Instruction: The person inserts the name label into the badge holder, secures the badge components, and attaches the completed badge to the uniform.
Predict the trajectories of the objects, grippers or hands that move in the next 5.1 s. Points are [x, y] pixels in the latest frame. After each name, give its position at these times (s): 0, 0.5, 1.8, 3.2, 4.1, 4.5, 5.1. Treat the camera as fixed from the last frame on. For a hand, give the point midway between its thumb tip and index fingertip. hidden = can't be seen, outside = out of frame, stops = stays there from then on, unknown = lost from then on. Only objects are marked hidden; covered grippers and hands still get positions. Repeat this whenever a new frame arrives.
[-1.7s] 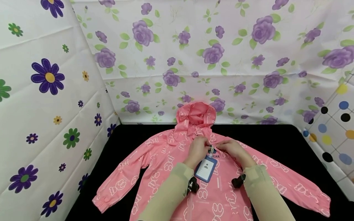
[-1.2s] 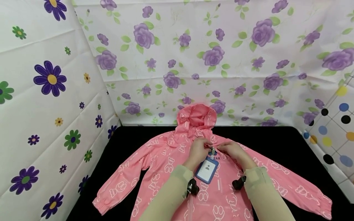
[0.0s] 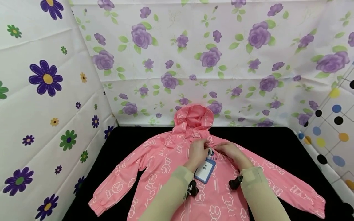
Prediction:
left hand: [206, 145] [207, 145] [207, 150] [203, 146] [200, 158] [201, 161] [203, 161]

